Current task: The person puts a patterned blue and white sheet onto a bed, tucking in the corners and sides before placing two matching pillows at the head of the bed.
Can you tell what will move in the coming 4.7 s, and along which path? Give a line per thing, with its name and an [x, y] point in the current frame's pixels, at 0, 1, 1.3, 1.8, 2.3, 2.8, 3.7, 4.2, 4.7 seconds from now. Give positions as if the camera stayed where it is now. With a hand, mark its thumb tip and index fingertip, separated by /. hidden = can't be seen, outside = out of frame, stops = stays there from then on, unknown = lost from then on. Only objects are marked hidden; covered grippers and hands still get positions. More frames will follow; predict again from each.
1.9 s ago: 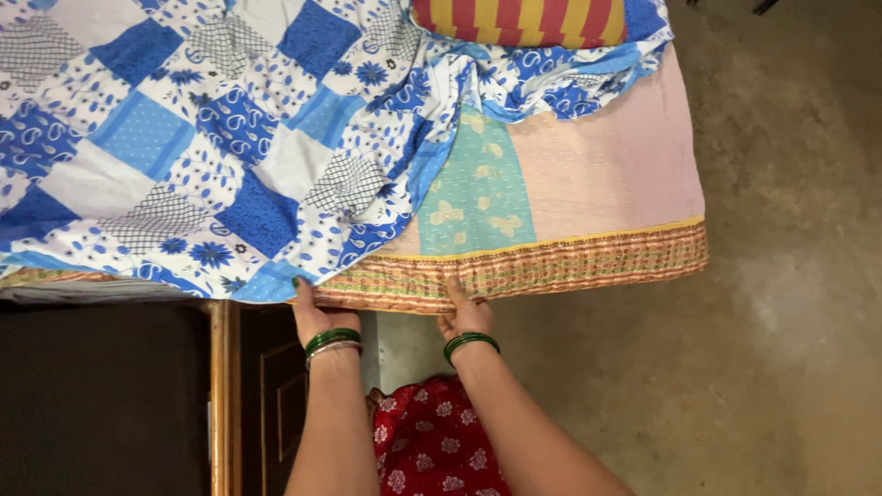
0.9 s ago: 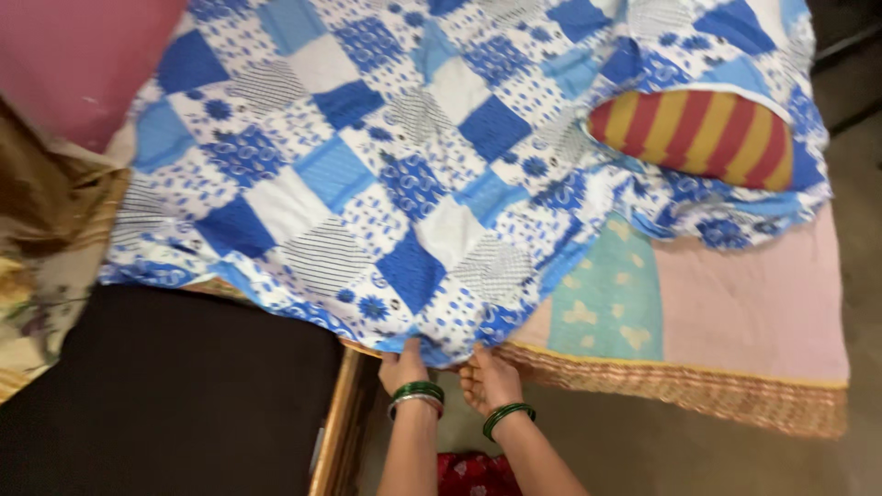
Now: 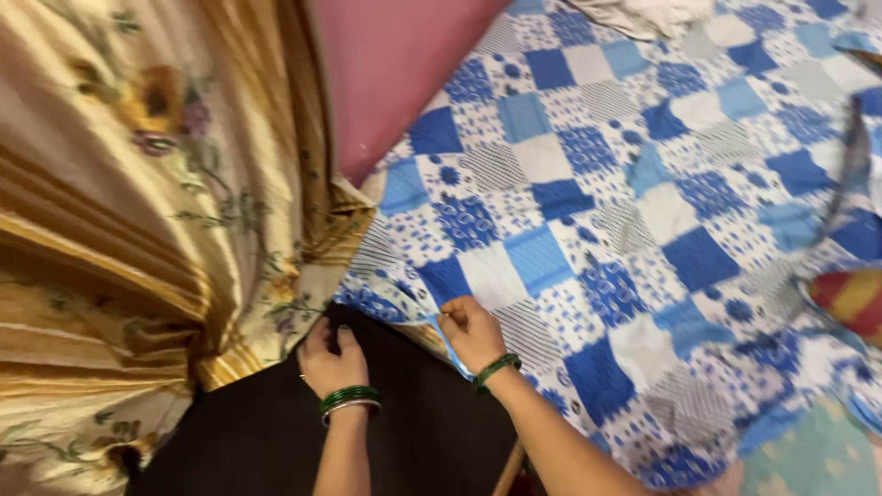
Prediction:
blue and white patchwork bedsheet: [606, 207] [500, 174] [490, 165] [465, 190] [537, 194] [561, 205] [529, 180] [554, 154] [632, 160]
pink mattress with striped border: [806, 448] [806, 448] [806, 448] [806, 448] hidden hidden hidden hidden [507, 354]
left hand: [343, 329]/[323, 320] [282, 291]/[282, 327] [273, 294]/[272, 327] [287, 308]/[256, 316] [352, 319]/[372, 344] [285, 305]/[285, 316] [341, 281]/[302, 276] [360, 276]/[372, 284] [464, 258]/[461, 292]
right hand: [440, 317]/[446, 309] [365, 185]/[374, 172] [371, 173]/[381, 167] [300, 292]/[293, 276] [373, 324]/[376, 316] [337, 357]/[341, 351] [346, 279]/[326, 246] [434, 276]/[399, 237] [551, 221]/[536, 219]

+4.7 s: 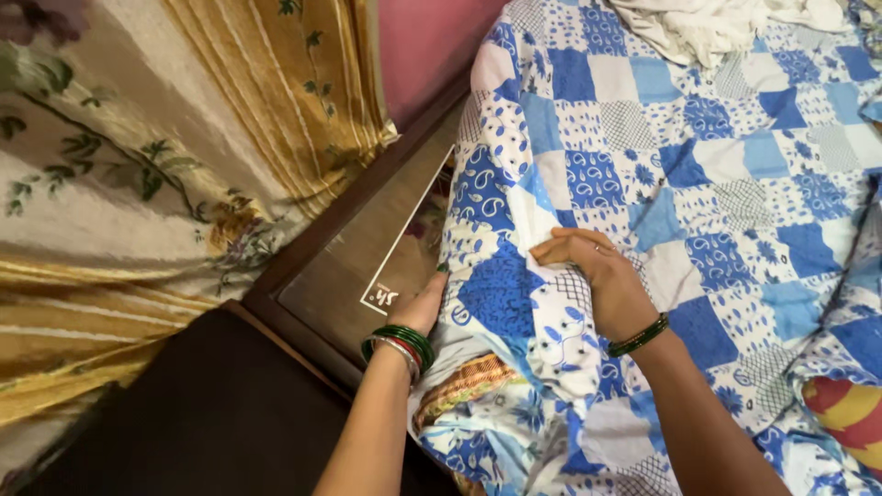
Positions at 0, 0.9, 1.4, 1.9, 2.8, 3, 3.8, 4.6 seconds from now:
blue and white patchwork bedsheet: [675, 220] [695, 217] [686, 217] [710, 251] [574, 275] [564, 264] [590, 236] [570, 234]
pink mattress with striped border: [462, 386] [485, 373] [471, 385] outside stops
left hand: [441, 272]/[426, 302] [447, 303]/[442, 306] [436, 305]/[427, 294] [436, 391]/[442, 367] [314, 351]/[267, 320] [282, 347]/[258, 320] [505, 260]/[503, 225] [504, 249]/[494, 214]
right hand: [562, 270]/[544, 262] [578, 271]/[567, 252] [559, 297]/[561, 257] [528, 268]/[542, 214] [328, 352]/[332, 297] [302, 383]/[288, 351] [543, 309]/[547, 281] [530, 273]/[561, 251]

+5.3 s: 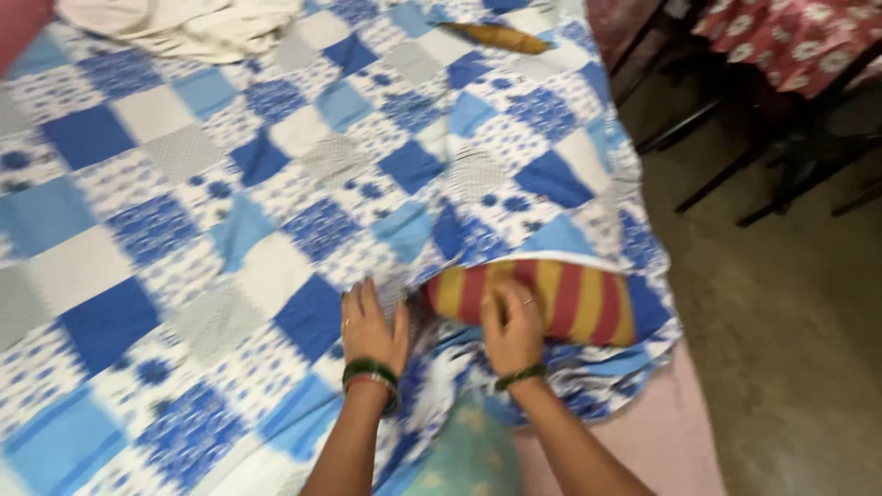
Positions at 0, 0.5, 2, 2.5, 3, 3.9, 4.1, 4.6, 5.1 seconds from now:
blue and white patchwork bedsheet: [262, 220] [262, 220] [262, 220] [262, 220] [262, 220] [289, 297] [291, 301] [284, 372] [303, 390]
striped pillow in blue patchwork case: [537, 214] [517, 229] outside outside outside outside outside outside hidden
left hand: [401, 305]/[363, 280] [463, 261]/[403, 252] outside outside outside [382, 449]/[374, 438] [394, 476]/[378, 453] [349, 495]/[348, 484] outside
right hand: [489, 299]/[492, 285] [578, 252]/[620, 264] outside outside outside [382, 380]/[385, 384] [412, 371]/[403, 368] [498, 430]/[490, 416] outside/[495, 480]

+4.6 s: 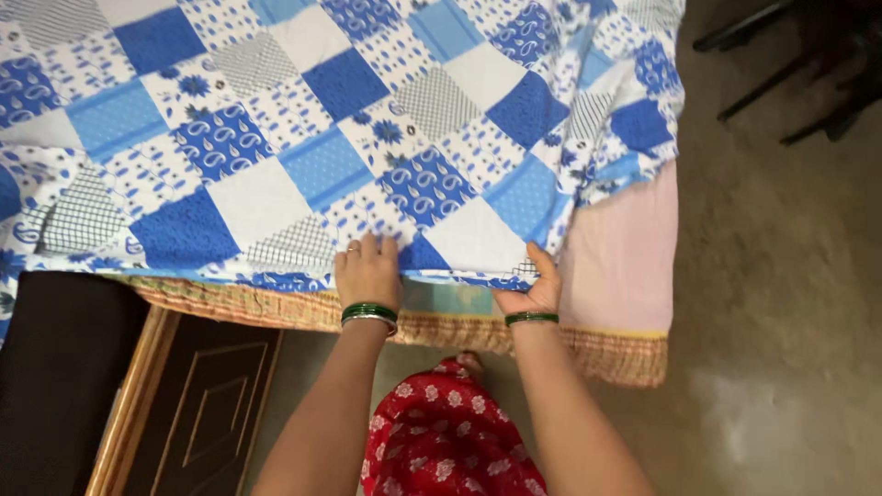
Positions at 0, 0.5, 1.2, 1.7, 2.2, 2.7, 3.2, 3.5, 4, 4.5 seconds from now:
blue and white patchwork bedsheet: [345, 138] [371, 169] [471, 190] [514, 206] [540, 224] [546, 239] [546, 235] [530, 226] [488, 231] [429, 186]
left hand: [385, 258]/[386, 248] [391, 288]/[396, 297] [503, 320]/[498, 311] [546, 321]/[543, 309] [591, 319]/[579, 312] [552, 364]/[546, 367] [640, 297]/[629, 257] [635, 303]/[617, 262] [634, 303]/[618, 269] [612, 352]/[616, 304]
right hand: [529, 247]/[523, 237] [509, 307]/[511, 291] [607, 271]/[579, 254] [700, 307]/[678, 284] [700, 333]/[684, 319] [655, 385]/[642, 376] [665, 301]/[667, 279] [639, 294]/[653, 260] [644, 304]/[655, 270] [636, 317]/[646, 287]

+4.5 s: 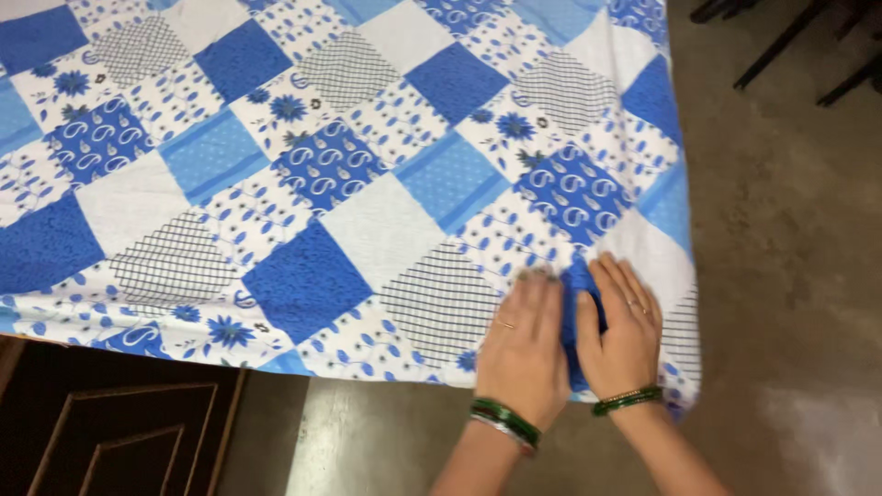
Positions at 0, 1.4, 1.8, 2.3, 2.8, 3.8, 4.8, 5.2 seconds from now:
blue and white patchwork bedsheet: [351, 179] [385, 224] [399, 229] [416, 230] [411, 213] [412, 216] [406, 217] [418, 218]
left hand: [557, 342]/[555, 283] [359, 291]/[363, 290] [369, 318]/[343, 342] [410, 313]/[407, 309] [490, 302]/[479, 292] [448, 303]/[442, 322] [437, 301]/[443, 293] [444, 304]/[458, 285]
right hand: [583, 296]/[591, 260] [496, 299]/[485, 296] [490, 316]/[487, 322] [490, 327]/[496, 327] [576, 318]/[561, 320] [563, 328]/[541, 339] [525, 310]/[526, 297] [528, 310]/[525, 289]

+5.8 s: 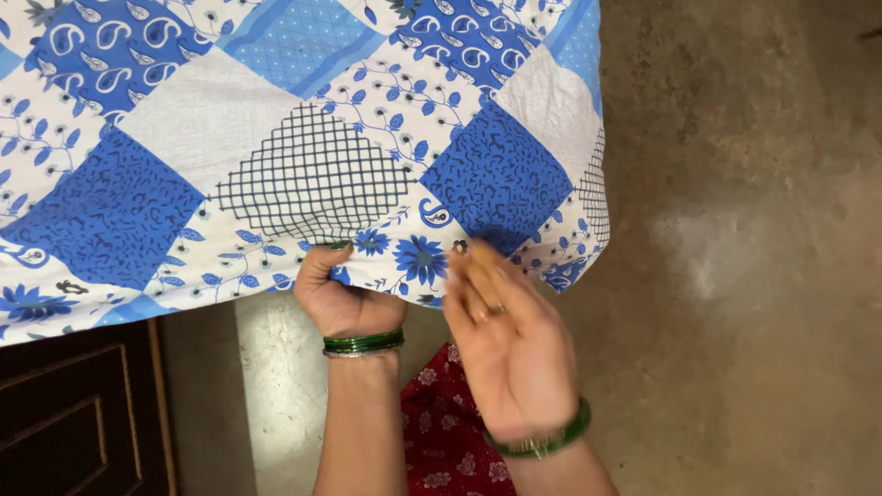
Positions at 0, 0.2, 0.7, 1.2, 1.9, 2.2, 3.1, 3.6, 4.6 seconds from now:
blue and white patchwork bedsheet: [296, 145] [297, 139] [292, 116] [320, 64] [287, 62] [291, 65] [286, 111] [301, 104] [238, 109]
left hand: [342, 249]/[347, 203] [351, 240]/[351, 205] [245, 255]/[280, 229] [203, 169]/[226, 134] [293, 126]/[312, 105] [271, 90]/[296, 65] [436, 181]/[463, 182] [434, 120]/[407, 66] [471, 174]/[451, 118]
right hand: [508, 271]/[485, 268] [481, 222]/[456, 208] [475, 217]/[453, 211] [495, 111]/[493, 130] [557, 88]/[515, 61] [584, 71]/[539, 44] [540, 181]/[536, 174] [510, 129]/[517, 93] [495, 158]/[522, 115]

